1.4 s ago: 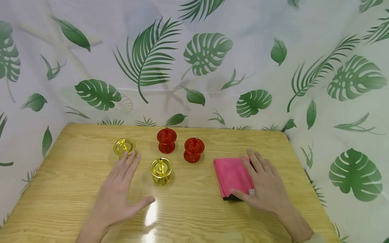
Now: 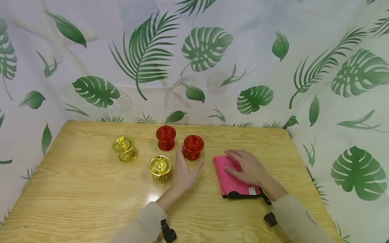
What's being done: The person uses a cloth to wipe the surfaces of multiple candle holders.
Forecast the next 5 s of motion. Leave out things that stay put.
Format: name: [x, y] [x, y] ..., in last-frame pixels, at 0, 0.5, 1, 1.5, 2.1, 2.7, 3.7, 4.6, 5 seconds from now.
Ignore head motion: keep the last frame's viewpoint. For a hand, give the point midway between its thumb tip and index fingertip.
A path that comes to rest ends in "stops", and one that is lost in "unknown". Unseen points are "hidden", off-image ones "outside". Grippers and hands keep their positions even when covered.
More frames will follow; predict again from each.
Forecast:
red candle holder: [193, 147] [193, 147] [193, 146] [194, 148] [200, 154] [207, 159] [206, 164] stops
pink cloth with black trim: [236, 177] [236, 177] [238, 178] [241, 178] [241, 170] [240, 163] [228, 170] [224, 170] [229, 174]
left hand: [198, 148] [198, 143] [200, 142] [202, 143] [209, 150] [216, 155] [217, 159] stops
right hand: [228, 157] [226, 157] [230, 158] [237, 157] [243, 149] [243, 144] [222, 156] [222, 163] [229, 164]

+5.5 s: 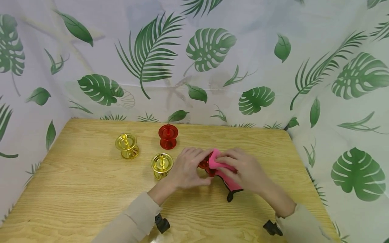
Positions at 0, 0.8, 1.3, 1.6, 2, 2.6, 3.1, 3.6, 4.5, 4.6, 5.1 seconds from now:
pink cloth with black trim: [226, 171] [226, 177] [226, 172] [228, 172] [229, 175] [229, 178] [234, 179] [229, 180] [223, 182] stops
right hand: [221, 163] [218, 155] [220, 165] [227, 163] [229, 163] [222, 157] [236, 154] [230, 162] [218, 163] [221, 162] [223, 162]

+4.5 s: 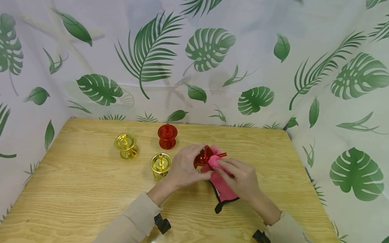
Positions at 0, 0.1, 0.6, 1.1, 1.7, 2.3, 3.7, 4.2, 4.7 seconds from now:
right hand: [218, 161] [221, 160] [223, 160] [218, 161] [221, 166] [222, 165] [232, 161] [226, 163] [229, 159]

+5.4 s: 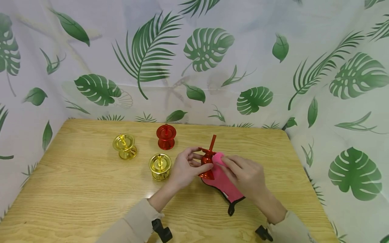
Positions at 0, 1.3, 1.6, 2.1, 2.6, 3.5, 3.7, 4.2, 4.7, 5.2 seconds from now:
red candle holder: [208, 161] [208, 166] [208, 165] [206, 161] [208, 166] [214, 171] [214, 173] [213, 172] [210, 171] [207, 168]
pink cloth with black trim: [226, 180] [224, 185] [225, 185] [228, 185] [236, 180] [235, 172] [234, 169] [231, 170] [222, 157] [232, 160]
left hand: [212, 153] [214, 157] [213, 156] [213, 154] [215, 159] [218, 167] [219, 169] [216, 168] [214, 167] [213, 165]
right hand: [224, 158] [223, 162] [225, 162] [234, 164] [245, 159] [231, 149] [229, 148] [229, 153] [228, 162] [229, 172]

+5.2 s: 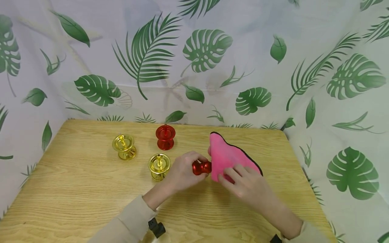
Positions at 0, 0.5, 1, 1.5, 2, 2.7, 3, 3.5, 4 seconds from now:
red candle holder: [206, 167] [207, 167] [211, 174] [210, 173] [207, 170] [207, 171] [210, 174] [209, 168] [206, 156]
pink cloth with black trim: [231, 160] [231, 161] [225, 168] [222, 166] [229, 163] [220, 159] [219, 163] [229, 172] [228, 170]
left hand: [212, 165] [212, 165] [215, 171] [213, 169] [213, 168] [213, 168] [213, 169] [213, 167] [211, 155]
right hand: [228, 171] [226, 176] [223, 162] [223, 161] [226, 175] [223, 169] [222, 162] [230, 150] [241, 147]

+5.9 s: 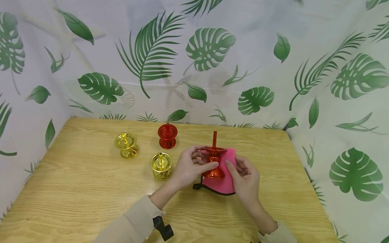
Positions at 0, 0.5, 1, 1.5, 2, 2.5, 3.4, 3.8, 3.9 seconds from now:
pink cloth with black trim: [226, 172] [226, 169] [226, 172] [228, 172] [229, 165] [227, 172] [227, 173] [228, 166] [228, 166]
right hand: [230, 156] [229, 160] [231, 156] [232, 157] [227, 163] [229, 157] [230, 156] [227, 160] [225, 162]

